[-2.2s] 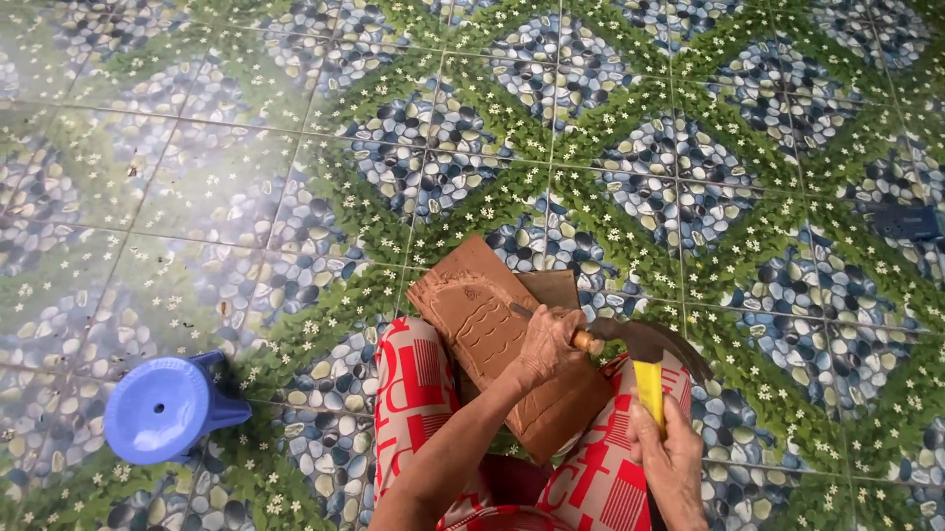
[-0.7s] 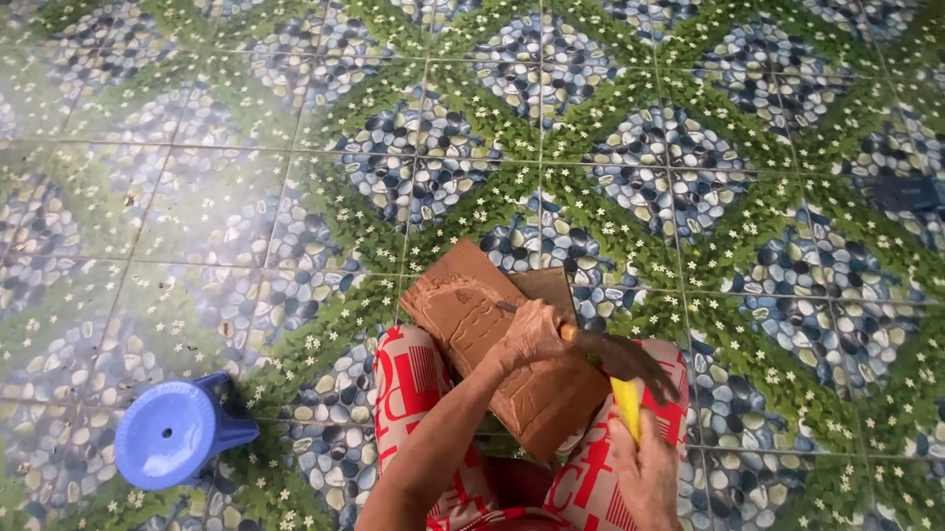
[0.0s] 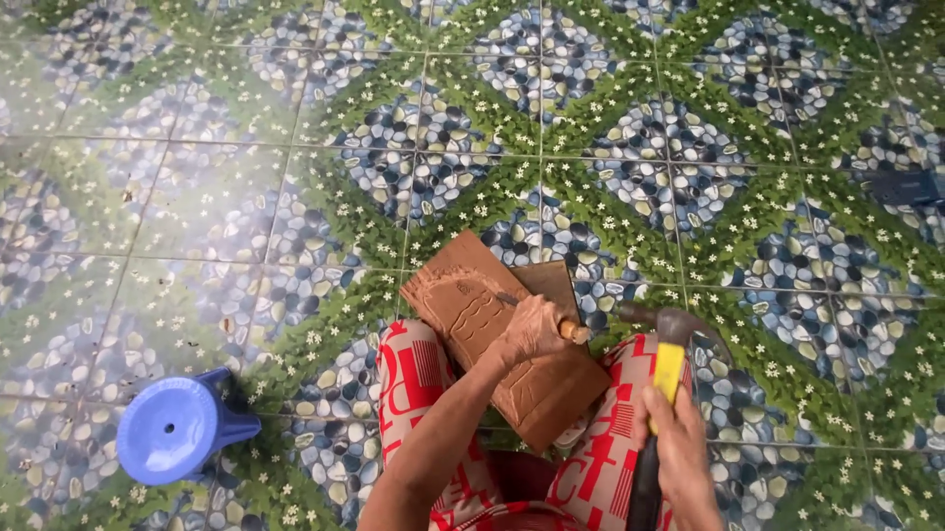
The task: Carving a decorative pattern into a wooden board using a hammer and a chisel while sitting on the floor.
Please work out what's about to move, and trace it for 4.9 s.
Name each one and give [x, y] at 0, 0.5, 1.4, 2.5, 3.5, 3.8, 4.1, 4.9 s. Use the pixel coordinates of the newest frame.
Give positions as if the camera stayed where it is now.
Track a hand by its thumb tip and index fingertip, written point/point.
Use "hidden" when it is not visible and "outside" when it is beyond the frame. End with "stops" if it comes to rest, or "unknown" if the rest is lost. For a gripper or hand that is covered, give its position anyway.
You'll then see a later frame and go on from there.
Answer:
claw hammer with yellow and black handle: [663, 391] [596, 353] [637, 394] [623, 379] [645, 385] [661, 382] [636, 381] [636, 387]
left hand: [566, 333]/[553, 334] [565, 333]/[556, 316] [565, 320]/[565, 312] [563, 311]/[558, 304] [559, 311]/[558, 306] stops
right hand: [647, 386]/[641, 396] [586, 328]/[609, 336] [622, 405]/[615, 414] [611, 392]/[601, 393] [628, 391]/[613, 410] [645, 391]/[637, 390] [624, 393]/[612, 394] [623, 398]/[615, 413]

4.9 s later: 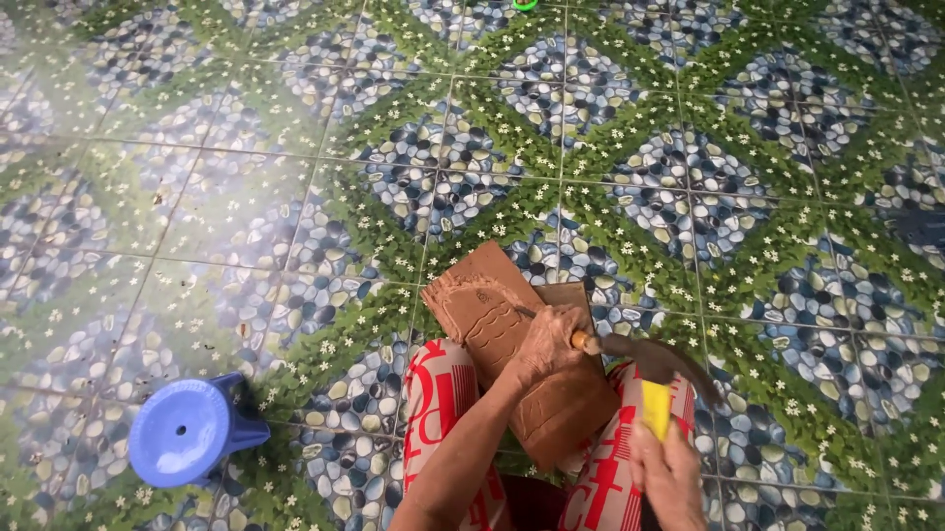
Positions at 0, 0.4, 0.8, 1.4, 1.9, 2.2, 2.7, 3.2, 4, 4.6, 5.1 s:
claw hammer with yellow and black handle: [656, 417] [682, 436] [653, 429] [680, 430] [656, 432] [676, 438] [653, 430] [665, 435] [679, 431] [655, 432] [662, 436]
wooden-handled chisel: [557, 329] [566, 338] [567, 336] [569, 336] [571, 338] [571, 338] [570, 349] [573, 350] [569, 341] [568, 346] [573, 352]
left hand: [581, 341]/[582, 336] [593, 343]/[585, 341] [592, 344]/[587, 340] [594, 338]/[584, 342] [599, 338]/[586, 342] [596, 335]/[586, 341] [589, 362]/[586, 353] [598, 370]/[594, 355] [594, 357]/[586, 346] [589, 361]/[586, 350] [599, 370]/[594, 357]
right hand: [642, 427]/[633, 443] [670, 448]/[652, 455] [642, 438]/[636, 439] [664, 438]/[653, 439] [641, 442]/[644, 420] [657, 443]/[645, 449] [638, 436]/[637, 474] [652, 444]/[639, 447] [666, 441]/[652, 453] [642, 443]/[629, 450] [652, 439]/[640, 451]

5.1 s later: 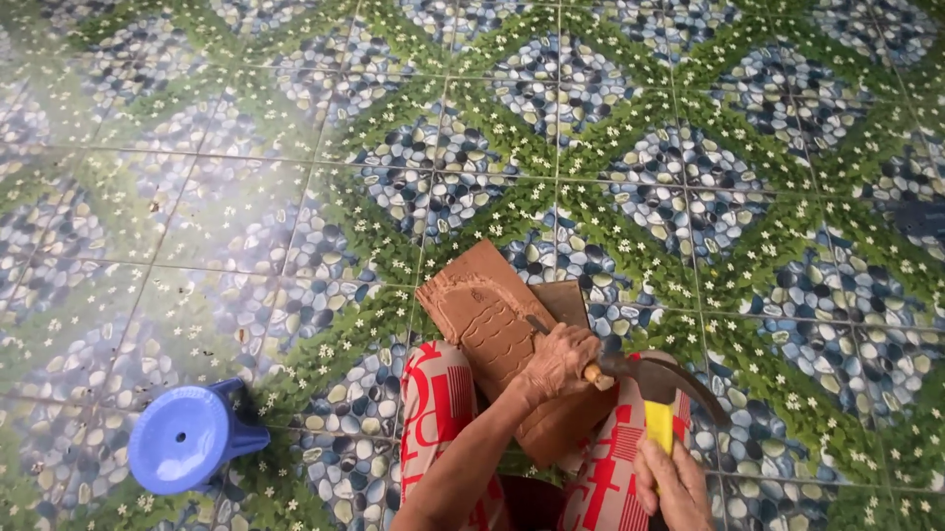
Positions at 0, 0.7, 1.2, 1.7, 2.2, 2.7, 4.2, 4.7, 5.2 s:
claw hammer with yellow and black handle: [659, 435] [666, 440] [635, 425] [654, 421] [674, 423] [681, 430] [656, 421] [671, 425] [684, 417]
wooden-handled chisel: [569, 353] [570, 348] [567, 345] [564, 337] stops
left hand: [595, 370]/[590, 357] [594, 367]/[590, 353] [590, 370]/[593, 348] [588, 352]/[582, 340] [587, 341]/[581, 338] [583, 351]/[581, 339] [586, 346]/[578, 337] [581, 353]/[578, 337] [589, 356]/[577, 340]
right hand: [648, 438]/[637, 451] [655, 450]/[636, 461] [624, 431]/[624, 454] [639, 427]/[642, 460] [664, 428]/[648, 440] [667, 435]/[654, 463] [645, 428]/[640, 450] [660, 434]/[650, 446] [668, 420]/[669, 437]

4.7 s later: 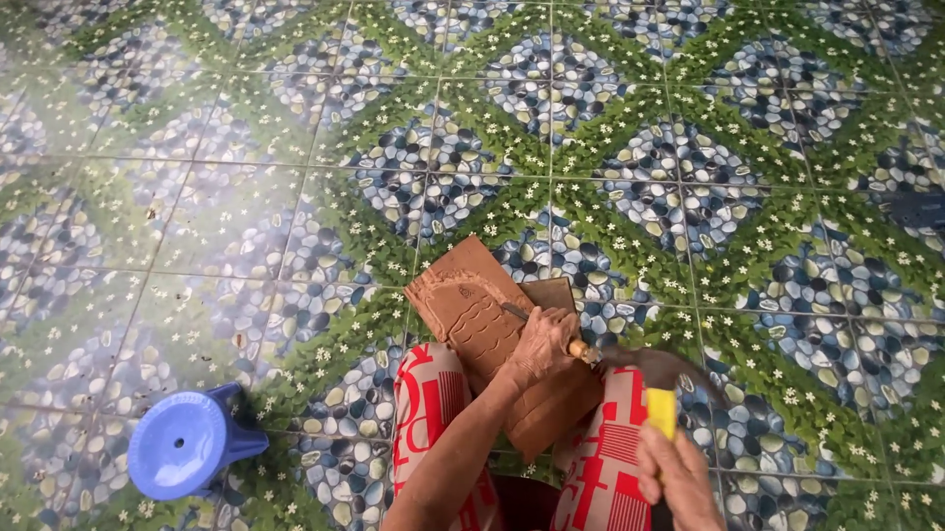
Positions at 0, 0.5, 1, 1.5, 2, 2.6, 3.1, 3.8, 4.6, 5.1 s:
claw hammer with yellow and black handle: [661, 422] [674, 414] [595, 361] [601, 408] [634, 345] [593, 218] [600, 218] [610, 244] [614, 414] [605, 393]
wooden-handled chisel: [549, 333] [551, 335] [440, 268] [457, 297] [474, 241] [519, 177] [529, 166] [539, 176] [561, 435] [552, 399]
carved reddish-brown wooden board: [502, 345] [502, 345] [499, 348] [513, 380] [506, 385] stops
left hand: [572, 353]/[570, 337] [580, 355]/[567, 340] [453, 273]/[452, 258] [469, 302]/[463, 289] [493, 238]/[487, 229] [536, 188]/[526, 184] [543, 179]/[539, 167] [557, 190]/[552, 174] [591, 442]/[585, 442] [593, 412]/[577, 401]
right hand: [651, 431]/[641, 443] [658, 417]/[660, 435] [587, 327]/[584, 344] [595, 390]/[578, 382] [602, 338]/[604, 333] [570, 189]/[567, 198] [577, 187]/[574, 199] [587, 208]/[584, 224] [603, 390]/[582, 384] [595, 375]/[581, 372]

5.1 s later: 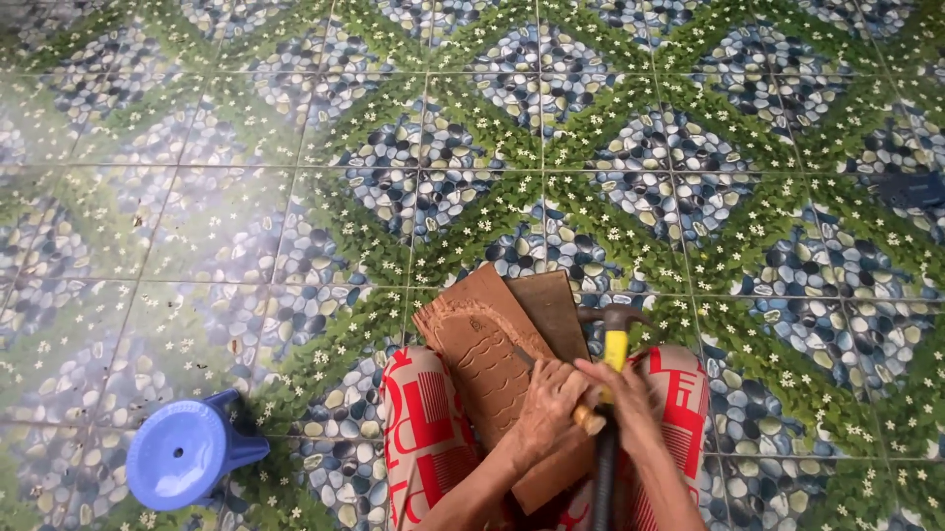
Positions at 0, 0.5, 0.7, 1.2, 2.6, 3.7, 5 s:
claw hammer with yellow and black handle: [610, 383] [667, 439] [686, 453] [696, 493] [673, 440] [759, 401] [686, 400]
wooden-handled chisel: [558, 391] [566, 376] [565, 374] [568, 370] [565, 356] [602, 270] [652, 210]
left hand: [599, 403]/[583, 393] [595, 391]/[590, 382] [588, 391]/[590, 376] [597, 386]/[592, 373] [591, 368]/[589, 359] [644, 239]/[637, 258] [750, 289]/[730, 238]
right hand: [600, 366]/[585, 363] [651, 442]/[643, 444] [671, 458]/[663, 476] [679, 489]/[681, 489] [660, 451]/[649, 462] [730, 402]/[721, 413] [663, 400]/[657, 406]

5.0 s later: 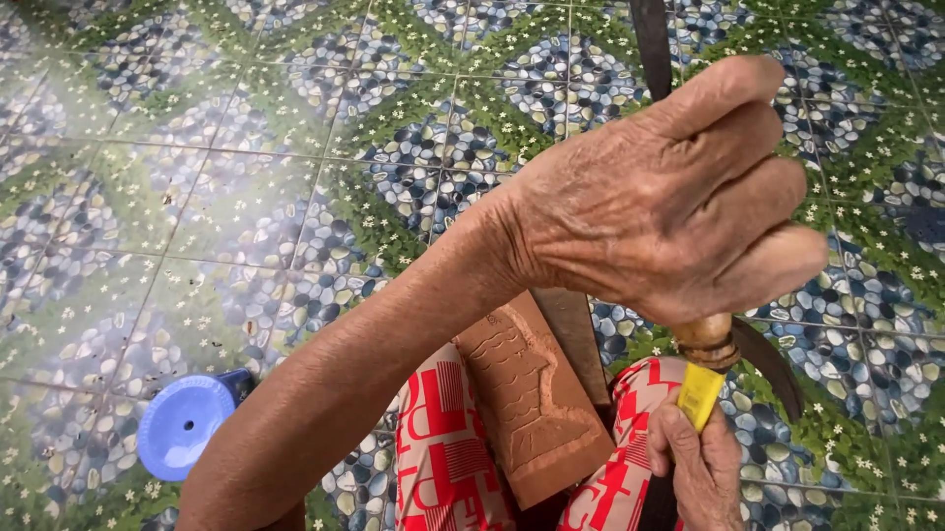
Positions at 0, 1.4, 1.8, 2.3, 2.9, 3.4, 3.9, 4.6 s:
claw hammer with yellow and black handle: [694, 409] [592, 386] [583, 364] [666, 415] [695, 446] [690, 432] [711, 404] [737, 382]
wooden-handled chisel: [682, 199] [502, 423] [502, 423] [576, 360] [580, 355] [581, 343] [581, 336] [587, 328]
left hand: [774, 273]/[755, 232] [540, 434]/[542, 392] [535, 431]/[538, 396] [614, 369]/[599, 364] [615, 350]/[599, 355] [617, 335]/[603, 341] [606, 344]/[603, 330] [605, 333]/[605, 322]
right hand: [671, 406]/[664, 412] [582, 363]/[571, 356] [569, 338]/[556, 338] [653, 403]/[649, 415] [687, 441]/[672, 443] [678, 442]/[662, 456] [701, 406]/[687, 403] [724, 376]/[714, 381]

